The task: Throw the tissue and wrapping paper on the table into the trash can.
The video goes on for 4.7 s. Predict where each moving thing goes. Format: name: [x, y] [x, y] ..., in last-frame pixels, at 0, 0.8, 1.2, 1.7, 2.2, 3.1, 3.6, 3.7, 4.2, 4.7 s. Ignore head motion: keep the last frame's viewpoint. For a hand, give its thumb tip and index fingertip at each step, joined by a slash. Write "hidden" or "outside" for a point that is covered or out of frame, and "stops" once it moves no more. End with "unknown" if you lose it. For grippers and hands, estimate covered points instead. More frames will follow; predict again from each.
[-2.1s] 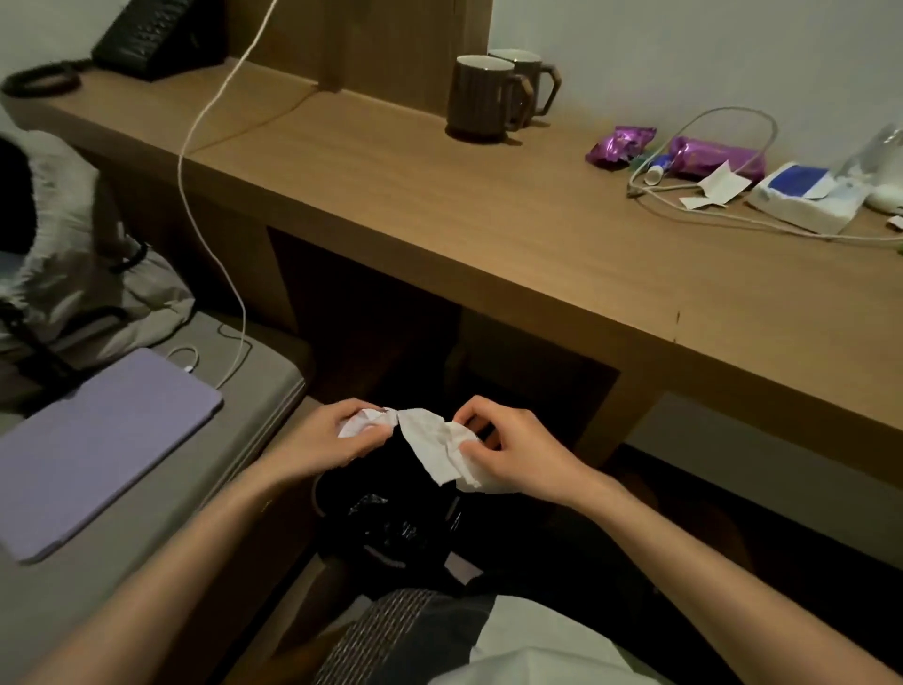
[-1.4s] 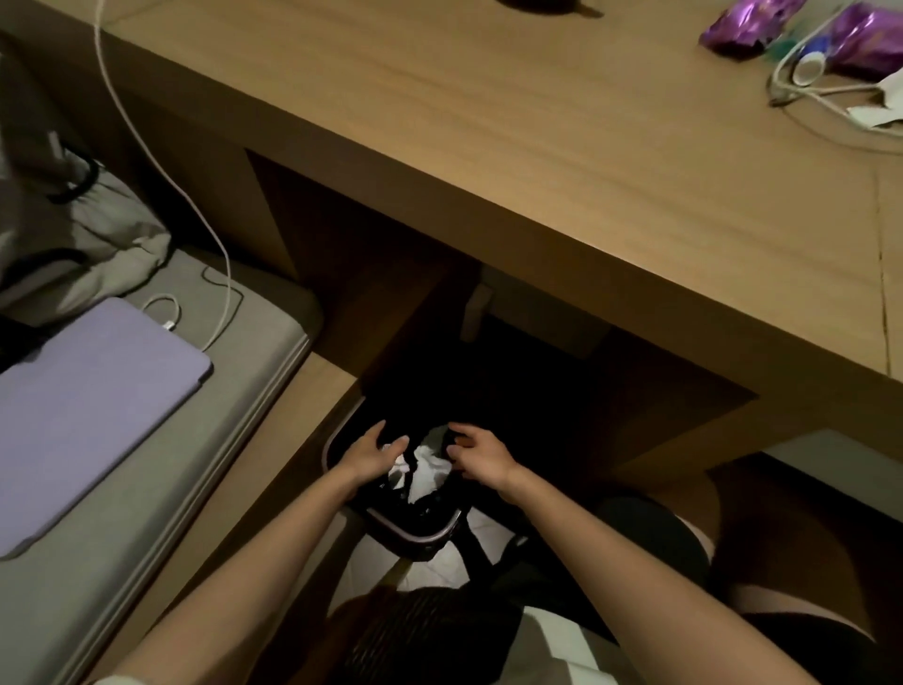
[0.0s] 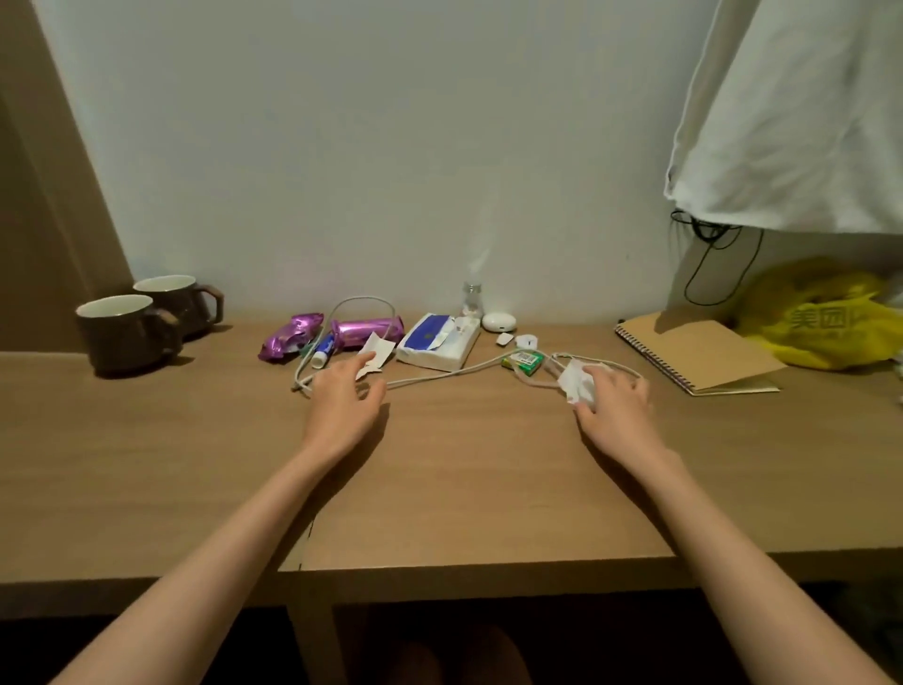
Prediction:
crumpled white tissue: [577, 383] [568, 385] [575, 390] [503, 368] [224, 586] outside outside stops
torn white cardboard packaging piece: [377, 352] [375, 359] [359, 362] [326, 342] [43, 583] outside hidden hidden hidden hidden
left hand: [382, 379]/[374, 353] [368, 368]/[365, 365] [350, 350]/[351, 356] [319, 349]/[325, 331] [6, 620]/[35, 572] outside outside outside [166, 453]/[192, 422] [289, 361]/[287, 342]
right hand: [582, 402]/[587, 371] [606, 365]/[589, 375] [576, 366]/[587, 382] [507, 349]/[502, 345] [158, 599]/[139, 606] outside outside outside [324, 436]/[303, 416] [385, 370]/[375, 363]

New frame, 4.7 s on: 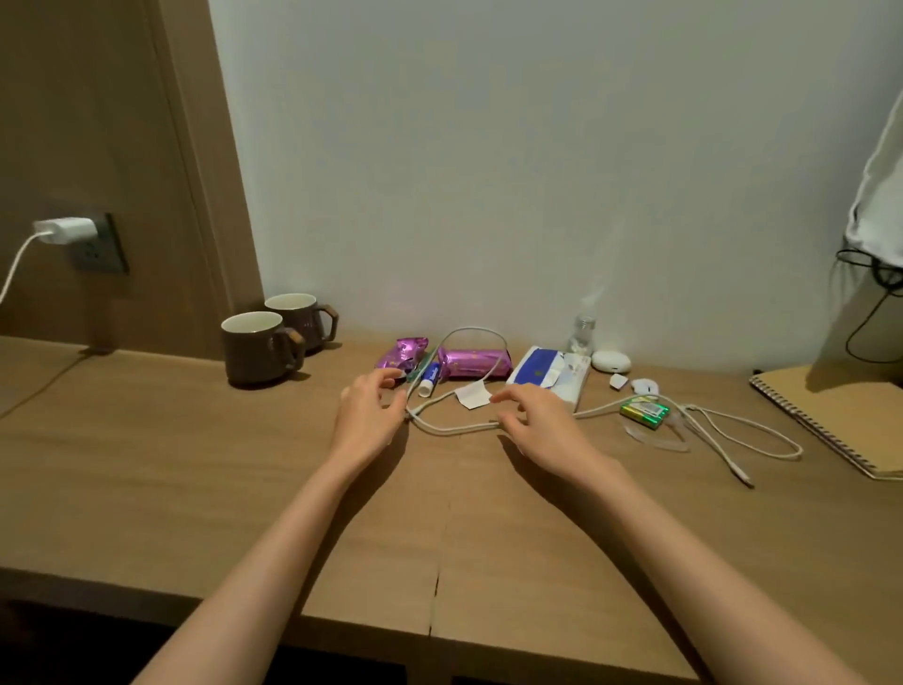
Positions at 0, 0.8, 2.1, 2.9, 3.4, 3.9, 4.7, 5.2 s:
square white paper scrap: [473, 395] [492, 406] [442, 442] outside outside hidden hidden hidden
empty purple foil wrapper: [404, 354] [401, 357] [310, 348] outside outside outside outside hidden
left hand: [404, 391]/[402, 370] [404, 366]/[382, 339] [264, 385]/[281, 345] outside outside outside [373, 592]/[395, 546] [517, 424]/[520, 405]
right hand: [501, 410]/[489, 400] [469, 409]/[480, 411] [442, 440]/[425, 415] outside outside outside [477, 609]/[449, 577] [659, 436]/[641, 417]

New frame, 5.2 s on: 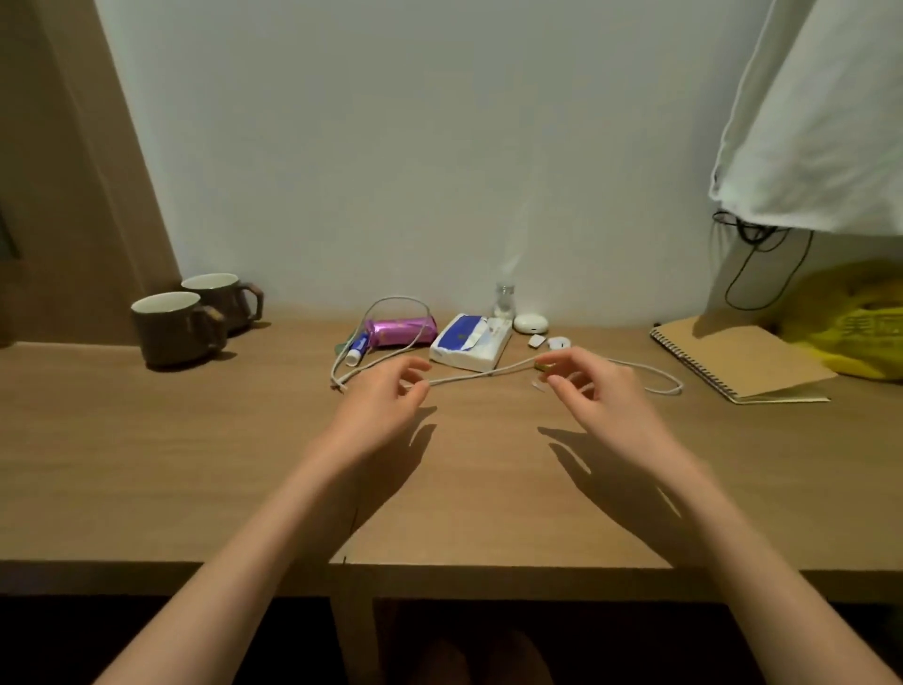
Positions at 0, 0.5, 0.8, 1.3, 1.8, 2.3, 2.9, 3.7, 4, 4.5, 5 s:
small white paper tab: [536, 340] [536, 340] [536, 340] [535, 340] [518, 314] [484, 354] [461, 345] [406, 352] [301, 469] outside outside
clear plastic wrapping strip: [555, 387] [555, 387] [555, 387] [555, 387] [555, 387] [555, 387] [556, 383] [522, 352] [399, 492] outside outside
left hand: [429, 378]/[434, 362] [471, 369]/[469, 335] [472, 367]/[469, 338] [468, 364]/[466, 332] [466, 353]/[464, 327] [478, 340]/[484, 335] [462, 342]/[467, 339] [395, 351]/[402, 339] [290, 466]/[300, 449] outside outside
right hand: [548, 376]/[535, 361] [549, 372]/[543, 360] [541, 328]/[542, 330] [523, 339]/[528, 338] [522, 314]/[521, 315] [489, 340]/[497, 339] [560, 391]/[559, 375] [516, 336]/[504, 337] [385, 471]/[366, 469] outside outside

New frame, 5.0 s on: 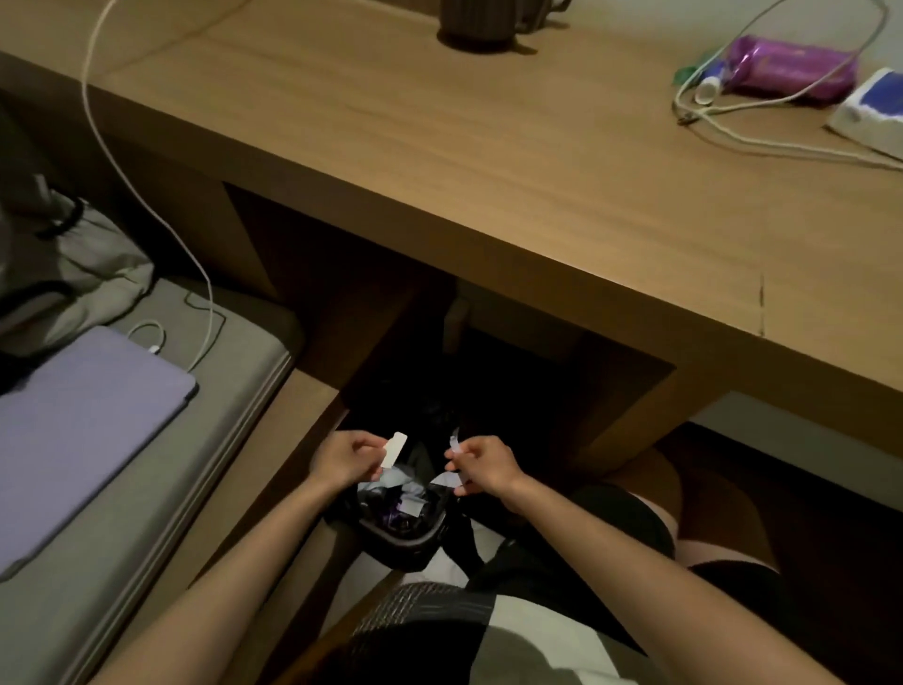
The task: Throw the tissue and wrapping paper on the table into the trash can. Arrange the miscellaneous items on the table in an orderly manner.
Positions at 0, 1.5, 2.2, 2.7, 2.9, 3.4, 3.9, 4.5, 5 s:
blue and white tissue pack: [875, 113] [875, 113] [875, 113] [875, 113] [901, 120] [897, 122] [892, 120] [880, 104] outside
left hand: [377, 456]/[379, 451] [868, 122]/outside [874, 143]/[878, 93] outside outside outside outside [859, 109]/[892, 69] [869, 105]/outside
right hand: [457, 451]/[451, 462] outside outside outside outside outside outside outside outside

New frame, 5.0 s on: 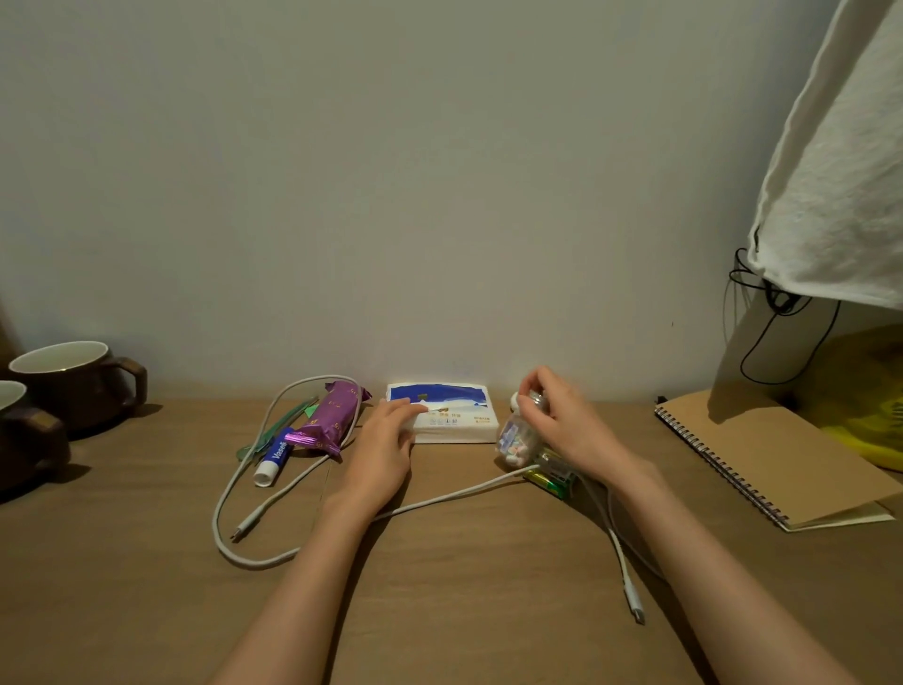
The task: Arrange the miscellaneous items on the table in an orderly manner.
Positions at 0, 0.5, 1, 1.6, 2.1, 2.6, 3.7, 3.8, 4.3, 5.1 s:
small clear pill bottle: [521, 432] [499, 439] [499, 439] [499, 439] [499, 439] [499, 439] [479, 390] [480, 390] [473, 388] [433, 400]
white oval earbud case: [514, 404] [514, 404] [535, 405] [506, 397] stops
small flat white oval gadget: [551, 437] [551, 437] [551, 437] [545, 436] [540, 434] [524, 432] stops
loose white charging cable: [444, 497] [444, 497] [444, 497] [444, 497] [444, 497] [444, 497] [444, 497] [389, 514] [369, 527] [337, 601]
left hand: [410, 433]/[425, 402] [413, 430]/[417, 392] [418, 428]/[422, 397] [416, 430]/[421, 397] [411, 431]/[422, 397] [414, 432]/[420, 396] [324, 425]/[309, 381] [325, 409]/[305, 369] [296, 382]/[305, 375] [206, 420]/[230, 388]
right hand: [517, 394]/[518, 396] [515, 369]/[501, 378] [523, 410]/[533, 388] [521, 396]/[517, 379] [545, 444]/[539, 422] [515, 426]/[517, 409] [464, 371]/[485, 378] [467, 371]/[485, 375] [460, 367]/[473, 368] [418, 376]/[438, 376]

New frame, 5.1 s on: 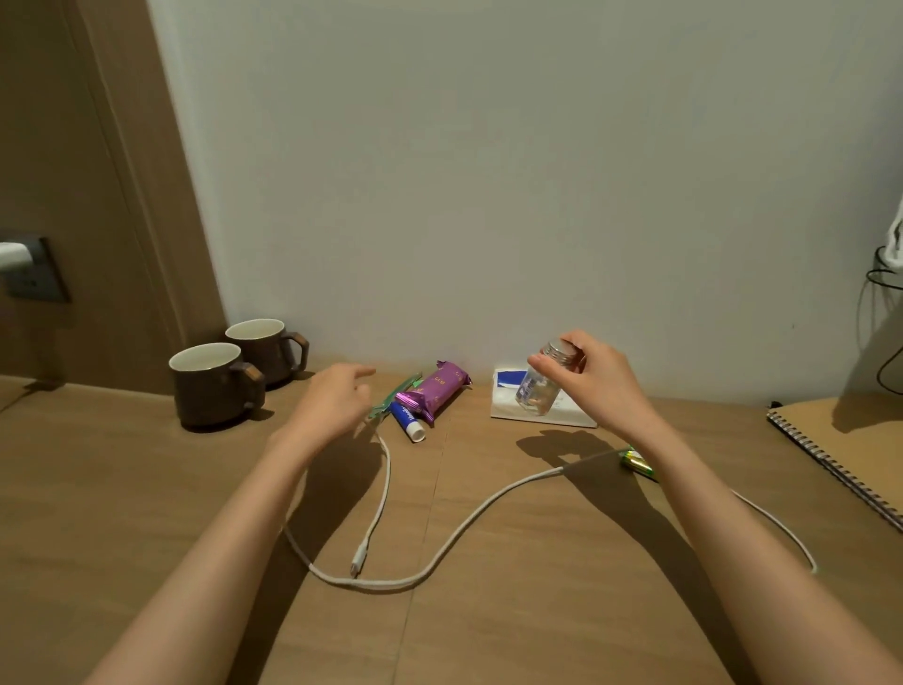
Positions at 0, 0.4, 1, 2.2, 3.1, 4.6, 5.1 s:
small clear pill bottle: [545, 377] [581, 372] [640, 362] stops
loose white charging cable: [466, 525] [498, 495] stops
sealed purple snack pack: [435, 391] [449, 382] [480, 381] [475, 388] stops
blue lip balm tube with white cap: [406, 421] [406, 421] [406, 421] [406, 421] [414, 415] [639, 412] hidden
green hair clip: [392, 400] [392, 400] [392, 400] [392, 400] [402, 386] [431, 388] [451, 400]
left hand: [361, 381]/[375, 359] [451, 400]/[443, 384] [496, 386]/[472, 363] [465, 359]/[454, 342] [400, 396]/[389, 383] [429, 394]/[421, 387] [442, 388]/[441, 386]
right hand: [532, 356]/[548, 359] [566, 350]/[579, 349] [621, 341]/[640, 335] [633, 354]/[665, 346] [418, 421]/[422, 410] [642, 392]/[643, 397] [601, 370]/[599, 368]

